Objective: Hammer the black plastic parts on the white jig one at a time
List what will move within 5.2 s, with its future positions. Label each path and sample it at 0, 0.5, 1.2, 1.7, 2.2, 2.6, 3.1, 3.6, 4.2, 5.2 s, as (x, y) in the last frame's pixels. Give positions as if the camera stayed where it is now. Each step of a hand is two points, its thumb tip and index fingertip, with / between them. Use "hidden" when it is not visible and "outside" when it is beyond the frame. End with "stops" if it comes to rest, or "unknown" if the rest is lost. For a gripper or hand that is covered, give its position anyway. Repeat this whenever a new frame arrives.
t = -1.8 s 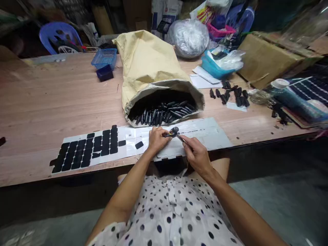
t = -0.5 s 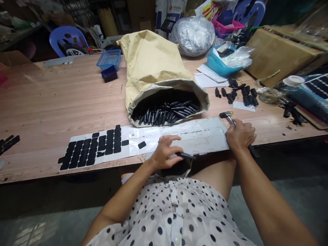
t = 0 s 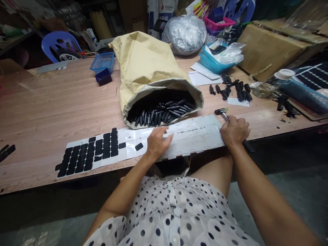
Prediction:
small hammer with black handle: (234, 130) (231, 129) (234, 130) (233, 126) (192, 147) (196, 148) (234, 128) (234, 131) (233, 131) (232, 130)
black plastic part: hidden hidden (169, 136) (169, 136) (170, 136) (171, 137) (171, 137) (179, 156) hidden hidden
left hand: (171, 135)/(170, 130) (164, 116)/(163, 118) (169, 139)/(169, 135) (170, 138)/(169, 137) (171, 138)/(172, 136) (171, 138)/(172, 137) (171, 139)/(171, 137) (180, 159)/(178, 154) (139, 122)/(142, 121) (167, 137)/(167, 136)
right hand: (226, 123)/(226, 118) (223, 122)/(223, 117) (225, 123)/(225, 117) (227, 122)/(225, 114) (186, 142)/(177, 135) (188, 143)/(180, 136) (228, 123)/(224, 118) (226, 122)/(224, 118) (225, 123)/(224, 117) (224, 123)/(223, 117)

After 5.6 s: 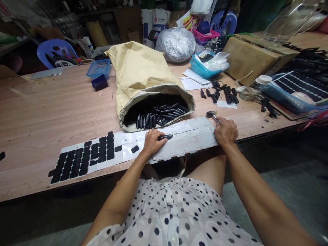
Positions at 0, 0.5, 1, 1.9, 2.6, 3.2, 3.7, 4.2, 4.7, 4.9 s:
small hammer with black handle: (223, 131) (187, 147) (190, 146) (215, 128) (217, 129) (218, 129) (219, 128) (191, 145) (189, 152) (191, 150)
black plastic part: (165, 137) (165, 136) (166, 136) (170, 154) hidden hidden hidden hidden hidden hidden
black plastic part: hidden hidden hidden hidden (145, 129) (161, 137) (164, 139) stops
left hand: (165, 139)/(165, 137) (165, 139)/(167, 135) (166, 138)/(168, 136) (169, 154)/(171, 150) (150, 128)/(150, 126) (162, 138)/(160, 137) (164, 141)/(165, 138) stops
right hand: (218, 123)/(215, 118) (181, 144)/(174, 138) (183, 142)/(175, 135) (210, 122)/(207, 116) (210, 123)/(208, 118) (210, 122)/(208, 117) (212, 122)/(209, 117) (183, 141)/(177, 135) (181, 145)/(173, 139) (183, 144)/(175, 138)

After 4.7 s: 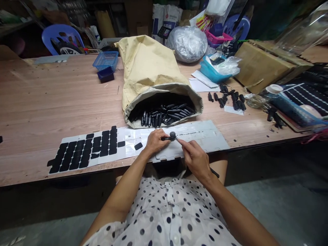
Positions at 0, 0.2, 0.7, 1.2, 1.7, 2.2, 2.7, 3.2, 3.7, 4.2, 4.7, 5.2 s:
small hammer with black handle: (192, 153) (194, 151) (222, 133) (219, 134) (218, 134) (217, 135) (219, 134) (217, 134) (191, 151) (196, 150) (224, 133) (223, 133)
black plastic part: (168, 138) (168, 138) (168, 138) (175, 163) hidden hidden hidden hidden hidden hidden hidden hidden
left hand: (168, 140)/(170, 139) (168, 140)/(170, 139) (168, 141)/(168, 138) (174, 164)/(174, 160) (173, 138)/(174, 133) (159, 107)/(156, 108) (167, 139)/(167, 137) (169, 139)/(169, 138) (169, 139)/(171, 137) (169, 139)/(171, 137) (170, 136)/(171, 135) (165, 133)/(168, 132)
right hand: (184, 146)/(176, 139) (186, 145)/(178, 138) (217, 127)/(213, 122) (214, 127)/(211, 122) (212, 127)/(211, 122) (211, 127)/(210, 122) (213, 127)/(212, 122) (211, 127)/(208, 121) (183, 145)/(176, 138) (188, 143)/(181, 136) (218, 126)/(215, 121) (217, 127)/(215, 121)

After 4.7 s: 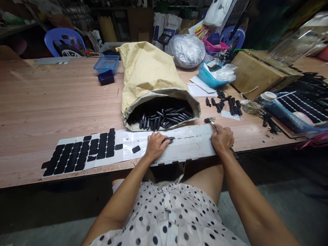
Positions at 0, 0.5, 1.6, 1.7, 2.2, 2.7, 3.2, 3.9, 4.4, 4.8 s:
small hammer with black handle: (221, 138) (221, 138) (220, 138) (220, 138) (221, 138) (201, 149) (191, 153) (191, 153) (190, 154) (193, 154)
left hand: (168, 140)/(169, 139) (163, 136)/(167, 135) (143, 116)/(141, 118) (143, 117)/(141, 119) (169, 143)/(170, 141) stops
right hand: (216, 131)/(212, 126) (214, 131)/(213, 126) (213, 132)/(212, 125) (212, 132)/(212, 125) (214, 130)/(212, 125) (194, 142)/(190, 135) (186, 148)/(179, 141) (185, 148)/(178, 140) (183, 149)/(177, 141) (187, 149)/(180, 141)

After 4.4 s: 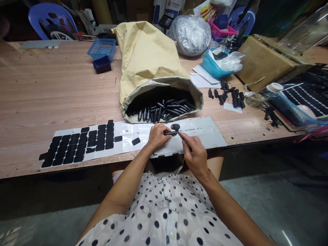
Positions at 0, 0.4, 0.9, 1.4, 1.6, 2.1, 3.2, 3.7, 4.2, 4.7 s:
small hammer with black handle: (190, 147) (193, 146) (224, 128) (222, 132) (222, 132) (223, 132) (220, 132) (220, 132) (219, 132) (212, 133)
black plastic part: (170, 133) (170, 134) (171, 134) (173, 139) (176, 163) hidden hidden hidden hidden hidden
left hand: (169, 136)/(171, 134) (168, 136)/(170, 135) (172, 137)/(171, 135) (175, 141)/(174, 141) (177, 164)/(175, 161) (168, 141)/(169, 139) (167, 137)/(168, 134) stops
right hand: (183, 142)/(176, 134) (187, 141)/(180, 134) (219, 124)/(216, 119) (215, 124)/(214, 118) (216, 124)/(215, 119) (216, 124)/(215, 119) (215, 124)/(215, 119) (215, 124)/(214, 119) (215, 124)/(214, 119) (206, 127)/(203, 122)

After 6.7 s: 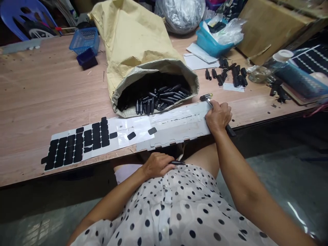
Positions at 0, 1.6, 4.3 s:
left hand: (175, 164)/(174, 162) (139, 145)/(138, 144) (103, 171)/(105, 164)

